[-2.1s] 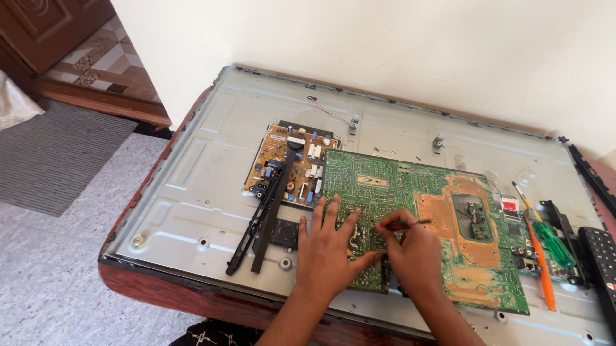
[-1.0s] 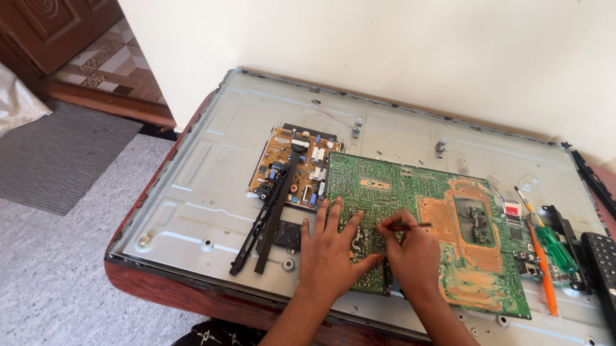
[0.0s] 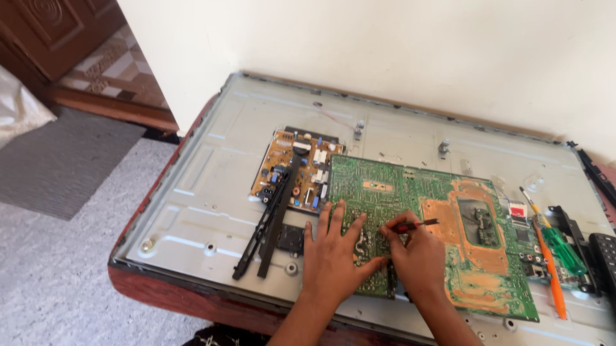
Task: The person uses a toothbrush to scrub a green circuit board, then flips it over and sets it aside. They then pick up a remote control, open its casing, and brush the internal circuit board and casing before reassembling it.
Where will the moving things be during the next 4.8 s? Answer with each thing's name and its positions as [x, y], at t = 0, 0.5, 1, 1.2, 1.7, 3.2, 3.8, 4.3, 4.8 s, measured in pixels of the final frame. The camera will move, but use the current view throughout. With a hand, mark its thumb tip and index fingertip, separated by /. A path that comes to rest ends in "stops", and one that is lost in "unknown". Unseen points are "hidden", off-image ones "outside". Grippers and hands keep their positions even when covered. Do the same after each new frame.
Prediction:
orange toothbrush: [551, 268] [551, 268] [551, 268] [551, 268] [551, 268] [551, 268] [551, 268] [551, 268] [568, 227]
small red-handled metal scraper tool: [411, 226] [407, 234] [414, 233] [411, 232] [407, 235] [405, 226] [452, 232] [561, 275] [589, 254]
right hand: [385, 230]/[393, 230] [384, 233]/[390, 232] [389, 233]/[395, 233] [387, 231]/[393, 231] [383, 233]/[391, 232] [385, 226]/[390, 227] [423, 234]/[430, 235] [536, 275]/[554, 269] [582, 263]/[581, 246]

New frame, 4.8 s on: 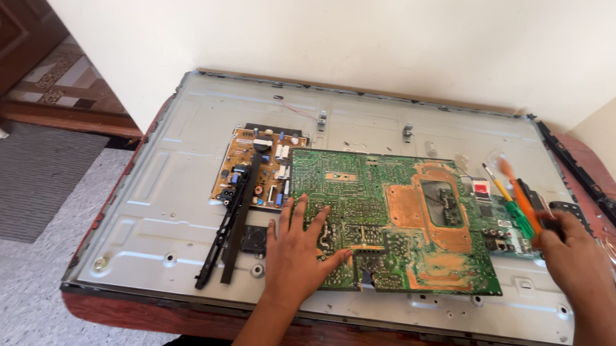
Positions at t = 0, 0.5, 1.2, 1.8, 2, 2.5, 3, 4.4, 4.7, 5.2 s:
orange toothbrush: [523, 200] [384, 256] [385, 235] [386, 235] [377, 269] [516, 219] [507, 236] stops
small red-handled metal scraper tool: [549, 223] [428, 249] [422, 255] [417, 260] [415, 262] [545, 240] hidden [352, 198] [351, 200] [356, 207]
left hand: [348, 253]/[326, 205] [349, 259]/[326, 208] [344, 242]/[324, 208] [343, 239]/[327, 209] [343, 239]/[325, 209] [343, 238]/[327, 210] [338, 241]/[327, 206] stops
right hand: [542, 233]/[541, 216] [413, 258]/[397, 254] [413, 242]/[397, 234] [410, 242]/[395, 228] [410, 275]/[389, 267] [534, 235]/[534, 236] [416, 241]/[414, 230] [345, 214]/[346, 207] [344, 213]/[345, 207] [343, 220]/[345, 213]

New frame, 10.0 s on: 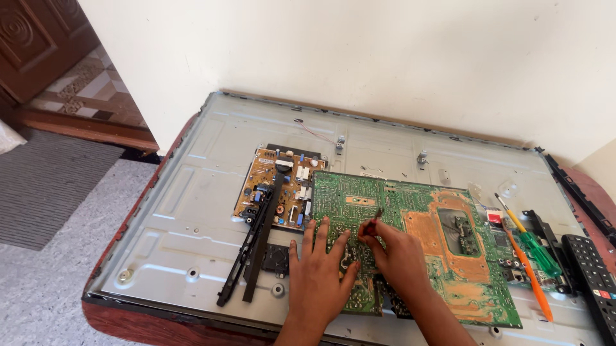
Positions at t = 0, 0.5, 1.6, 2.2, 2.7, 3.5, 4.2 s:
small red-handled metal scraper tool: [372, 226] [380, 231] [372, 234] [374, 234] [391, 250] [382, 245] [411, 252]
right hand: [366, 238]/[365, 232] [368, 242]/[368, 235] [363, 247]/[370, 235] [365, 245]/[370, 232] [375, 263]/[382, 252] [375, 258]/[384, 246] [389, 256]/[402, 245]

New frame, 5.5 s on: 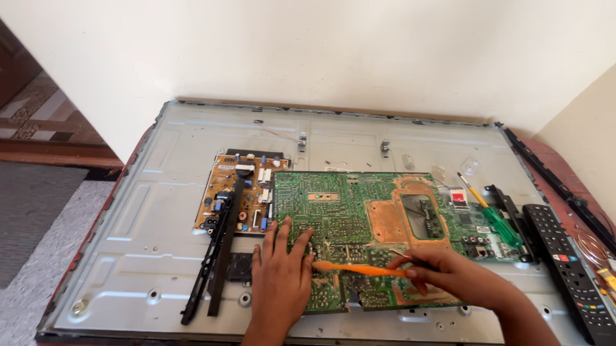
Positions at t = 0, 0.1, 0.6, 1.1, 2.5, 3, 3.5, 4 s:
orange toothbrush: [371, 270] [381, 243] [374, 252] [373, 256] [395, 211] [380, 202] [299, 208] [351, 218]
small red-handled metal scraper tool: [420, 263] hidden hidden hidden hidden hidden [293, 230] hidden
left hand: [308, 255]/[309, 228] [307, 253]/[310, 229] [319, 249]/[307, 228] [317, 249]/[305, 228] [307, 248]/[273, 219] stops
right hand: [406, 268]/[392, 265] [411, 254]/[398, 247] [409, 258]/[392, 251] [410, 261]/[394, 251] [398, 230]/[400, 210] [384, 223]/[384, 217] [313, 248]/[309, 214] [354, 245]/[353, 223]

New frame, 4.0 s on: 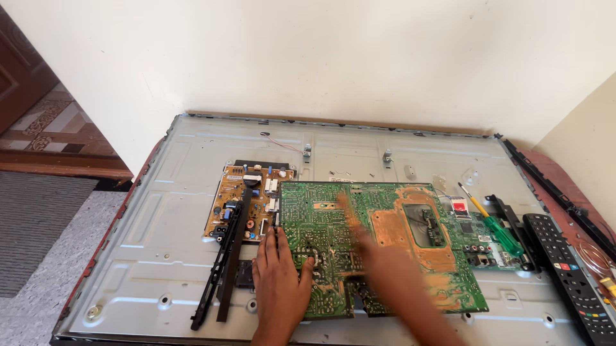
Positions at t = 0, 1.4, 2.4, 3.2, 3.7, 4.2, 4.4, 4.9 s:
orange toothbrush: [355, 226] [423, 215] [353, 238] [356, 228] [328, 266] [328, 268] [331, 258] [364, 234]
small red-handled metal scraper tool: hidden hidden hidden [359, 252] [354, 262] [348, 272] [345, 277] [368, 256]
left hand: [309, 258]/[276, 228] [305, 258]/[275, 228] [306, 258]/[276, 226] [309, 256]/[276, 226] [281, 241]/[272, 225] [282, 244]/[271, 227] [286, 245]/[272, 228] [295, 242]/[273, 227]
right hand: [358, 253]/[357, 231] [423, 233]/[424, 216] [366, 265]/[354, 237] [364, 259]/[359, 225] [345, 290]/[327, 259] [346, 293]/[328, 264] [351, 286]/[337, 252] [378, 271]/[369, 241]

